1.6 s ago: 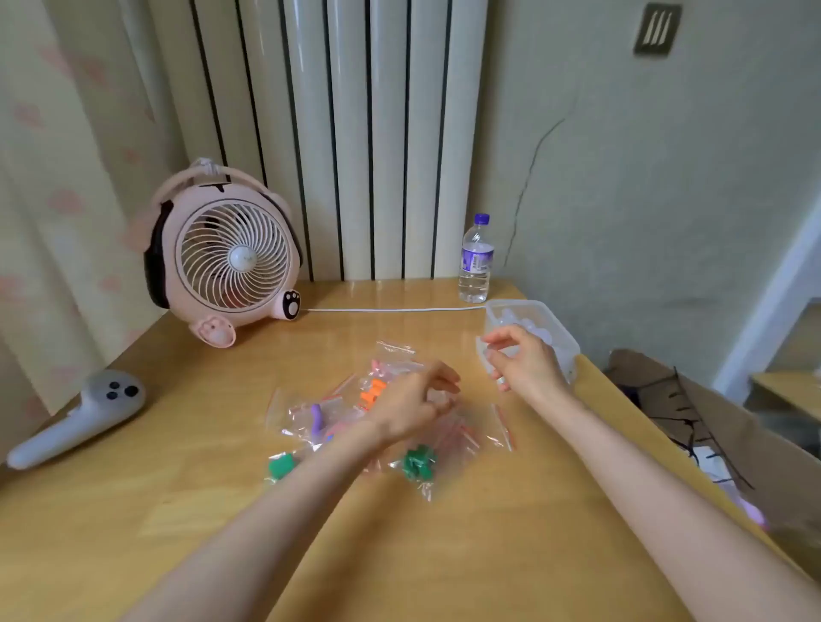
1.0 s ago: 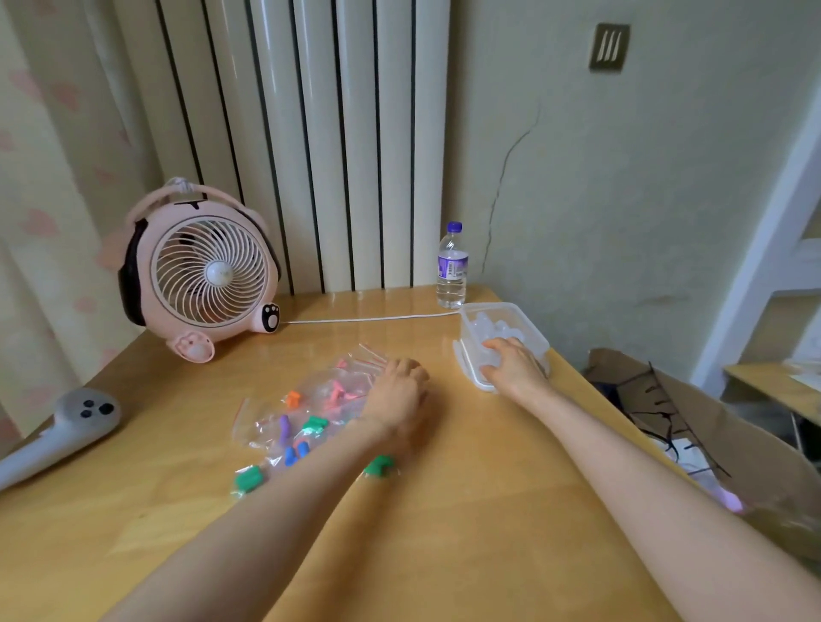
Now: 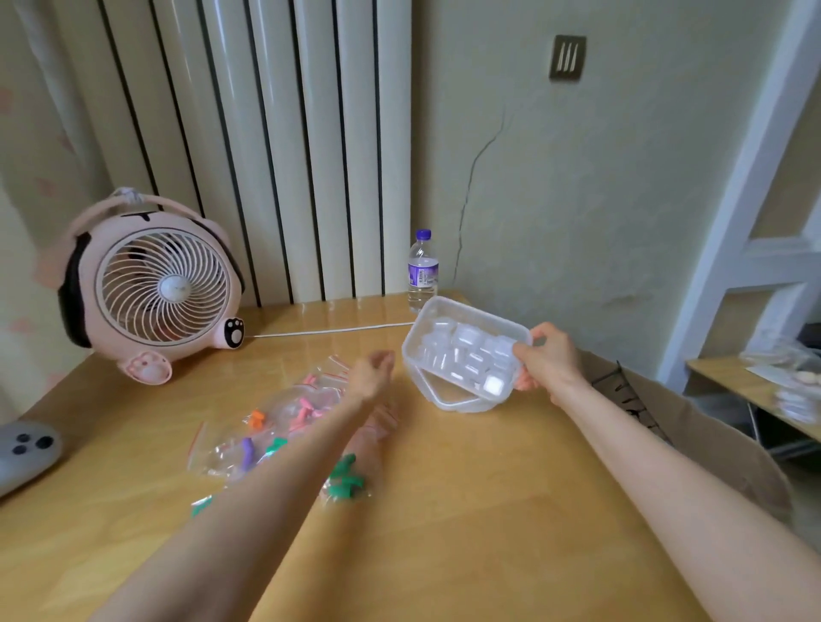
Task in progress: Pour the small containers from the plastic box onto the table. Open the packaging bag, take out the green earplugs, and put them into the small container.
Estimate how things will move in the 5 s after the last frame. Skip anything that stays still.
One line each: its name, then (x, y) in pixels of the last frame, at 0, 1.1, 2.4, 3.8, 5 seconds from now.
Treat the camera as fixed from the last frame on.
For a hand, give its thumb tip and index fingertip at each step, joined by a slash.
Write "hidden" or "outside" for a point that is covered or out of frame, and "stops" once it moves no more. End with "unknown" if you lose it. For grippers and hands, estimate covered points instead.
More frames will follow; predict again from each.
clear plastic box: (464, 349) (473, 385) (448, 318) (440, 364) (425, 368)
plastic box lid: (455, 391) (455, 391) (455, 391) (455, 391) (421, 399)
bunch of small clear containers: (464, 357) (482, 441) (477, 452) (438, 482) (420, 489)
left hand: (392, 355)/(392, 349) (467, 492)/(396, 381) (400, 386)/(386, 363) (397, 408)/(380, 416) (505, 498)/(506, 442)
right hand: (520, 351)/(525, 347) (533, 411)/(545, 397) (479, 351)/(485, 346) (430, 415)/(414, 418) (493, 406)/(483, 392)

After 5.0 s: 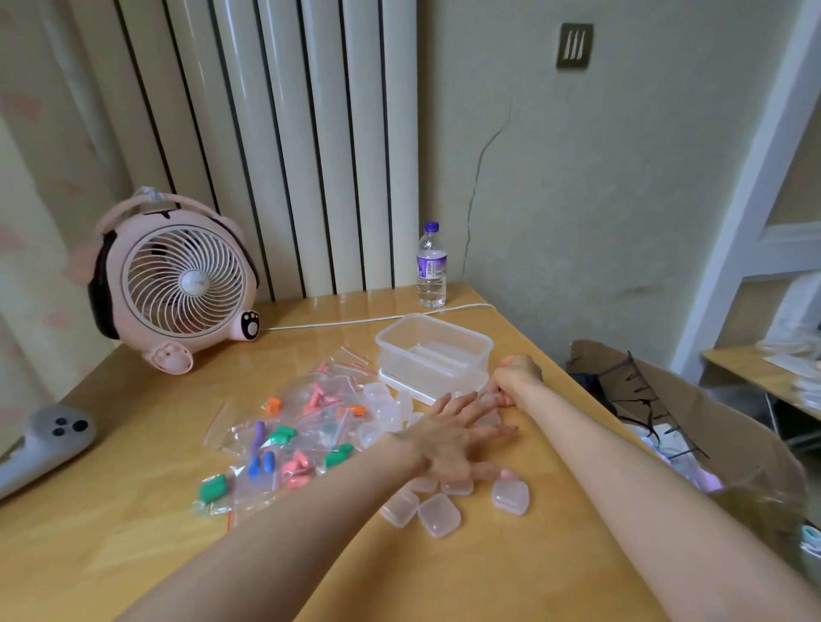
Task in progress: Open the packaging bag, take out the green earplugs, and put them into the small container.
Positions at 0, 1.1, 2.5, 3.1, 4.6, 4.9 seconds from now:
clear plastic box: (434, 355) (553, 404) (545, 410) stops
plastic box lid: (430, 383) (550, 442) (539, 447) stops
bunch of small clear containers: (430, 468) (437, 476) (398, 490) stops
zip bag for green earplugs: hidden hidden (336, 434) (330, 457) (339, 485) (334, 485)
green earplug: hidden hidden (337, 466) (333, 479) (342, 511) (340, 507)
green earplug: hidden hidden (327, 470) (316, 488) (328, 518) (326, 514)
left hand: (511, 475)/(513, 424) (467, 453)/(464, 412) (329, 408)/(345, 403) (338, 427)/(341, 434) (339, 444)/(326, 447) (326, 437)/(317, 444)
right hand: (501, 391)/(491, 378) (621, 436)/(627, 431) (359, 413)/(356, 384) (355, 427)/(351, 413) (355, 445)/(364, 440) (345, 446)/(347, 442)

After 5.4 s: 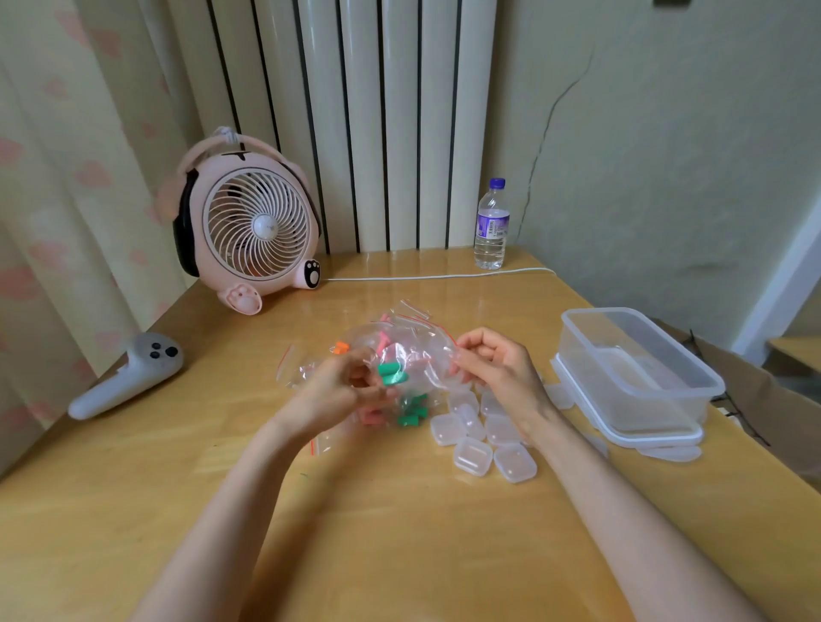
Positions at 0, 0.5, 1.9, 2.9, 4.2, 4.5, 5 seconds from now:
zip bag for green earplugs: (410, 363) (404, 381) (404, 394) (417, 381) hidden hidden hidden
green earplug: (395, 377) (381, 389) (413, 426) (431, 481) stops
green earplug: (387, 368) (380, 379) (390, 424) (416, 431) hidden (388, 510) (388, 510)
small clear hinged container: hidden hidden hidden hidden (442, 395) (434, 382) (422, 399)
left hand: (393, 398)/(384, 382) (374, 409)/(373, 398) (393, 369)/(390, 335) (407, 409)/(400, 383) (455, 480)/(427, 448) (448, 455)/(425, 428) (438, 411)/(428, 380)
right hand: (449, 354)/(455, 355) (436, 372)/(444, 384) (419, 398)/(422, 396) (427, 380)/(432, 378) (426, 413)/(429, 388) (427, 399)/(423, 373) (419, 405)/(422, 379)

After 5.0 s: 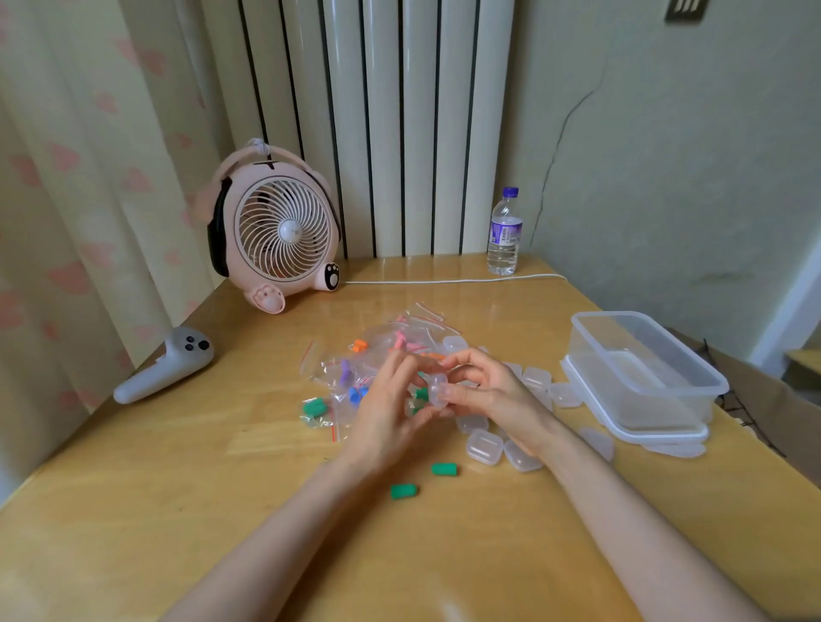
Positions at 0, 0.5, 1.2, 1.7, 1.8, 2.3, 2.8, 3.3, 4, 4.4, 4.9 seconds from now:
green earplug: (445, 469) (445, 469) (420, 461) (422, 442) (440, 410) (448, 386) (447, 392) (446, 388) (436, 392) (441, 395) (527, 376)
green earplug: (404, 491) (404, 491) (404, 491) (413, 446) (432, 413) (441, 389) (438, 408) (438, 402) (440, 402) (443, 404) (528, 383)
small clear hinged container: (437, 390) (432, 393) (401, 381) (400, 369) (405, 372) (425, 400) (427, 398) (430, 394) (432, 394) (443, 394) (530, 372)
left hand: (453, 402)/(443, 373) (444, 387)/(439, 394) (412, 386)/(403, 372) (407, 379)/(399, 358) (415, 385)/(402, 362) (439, 421)/(421, 390) (434, 422)/(412, 382) (427, 412)/(407, 377) (444, 416)/(418, 379) (455, 411)/(447, 369) (436, 403)/(439, 396)
right hand: (435, 395)/(438, 372) (426, 414)/(427, 351) (411, 472)/(418, 456) (407, 453)/(413, 441) (426, 422)/(437, 411) (438, 402)/(448, 385) (438, 402)/(443, 391) (452, 387)/(446, 384) (445, 375)/(440, 376) (440, 394)/(447, 364) (528, 369)/(526, 358)

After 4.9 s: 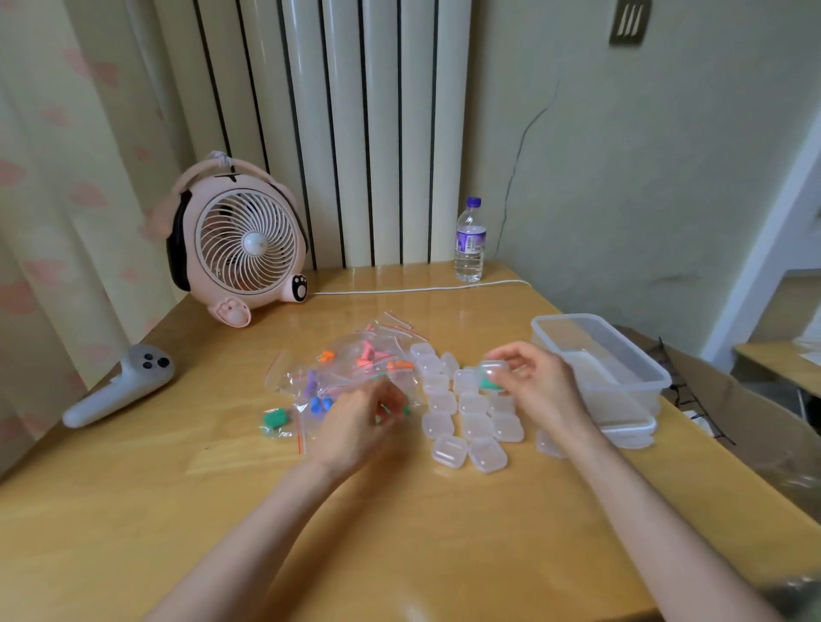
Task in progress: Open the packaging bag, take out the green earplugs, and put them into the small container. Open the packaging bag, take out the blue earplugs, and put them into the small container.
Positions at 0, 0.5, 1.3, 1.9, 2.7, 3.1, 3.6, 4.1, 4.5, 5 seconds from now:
zip bag for green earplugs: hidden hidden (346, 399) (378, 356) (455, 354) (519, 373) (635, 455) outside outside hidden
green earplug: (490, 380) (533, 378) (601, 375) stops
green earplug: (490, 386) (535, 384) (604, 380) stops
small clear hinged container: (493, 376) (535, 376) (602, 377) stops
left hand: (402, 410)/(405, 403) (389, 424)/(378, 376) (351, 384)/(335, 384) (374, 365)/(361, 343) (430, 369)/(419, 360) (485, 385)/(471, 386) (604, 452)/(607, 430) (747, 511)/(759, 516) (761, 484)/(782, 492) (736, 474)/(752, 480)
right hand: (489, 373)/(486, 362) (565, 344)/(556, 334) (413, 396)/(401, 398) (396, 371)/(400, 327) (480, 385)/(480, 380) (553, 403)/(548, 385) (664, 427)/(660, 421) outside outside outside

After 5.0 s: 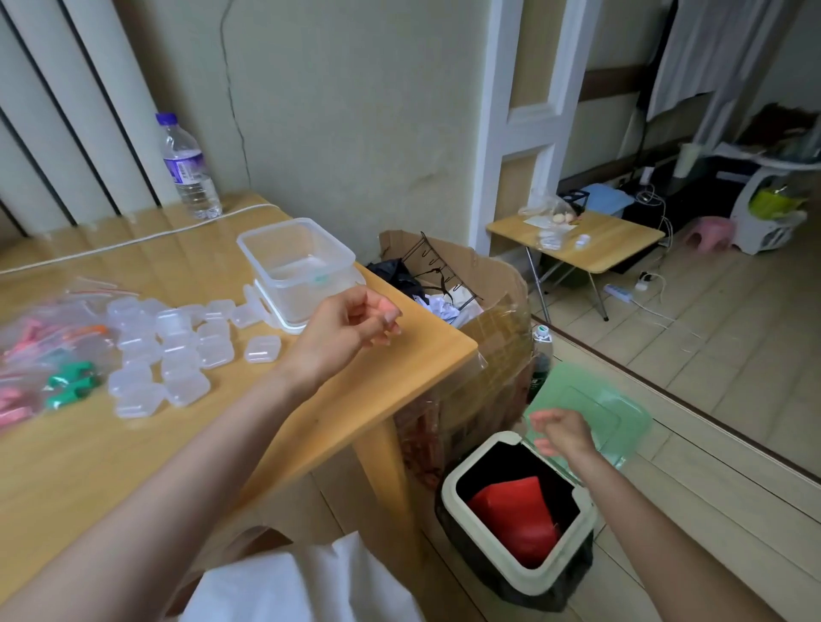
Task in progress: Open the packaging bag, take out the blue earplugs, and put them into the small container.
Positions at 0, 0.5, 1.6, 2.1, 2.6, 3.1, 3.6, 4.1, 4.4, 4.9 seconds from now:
zip bag with blue earplugs: outside outside hidden outside outside (14, 379) (7, 399) (1, 406) outside outside
left hand: (385, 316)/(395, 316) (322, 309)/(333, 307) (1, 389)/outside outside outside outside/(3, 358) (20, 371)/outside (9, 360)/outside (24, 370)/outside (15, 375)/outside
right hand: (538, 427)/(531, 421) (443, 263)/(431, 258) (80, 357)/(56, 355) (110, 393)/(99, 375) outside/(21, 390) (26, 355)/(20, 340) (36, 367)/(3, 350) (26, 371)/outside (27, 377)/outside (33, 375)/(27, 360)

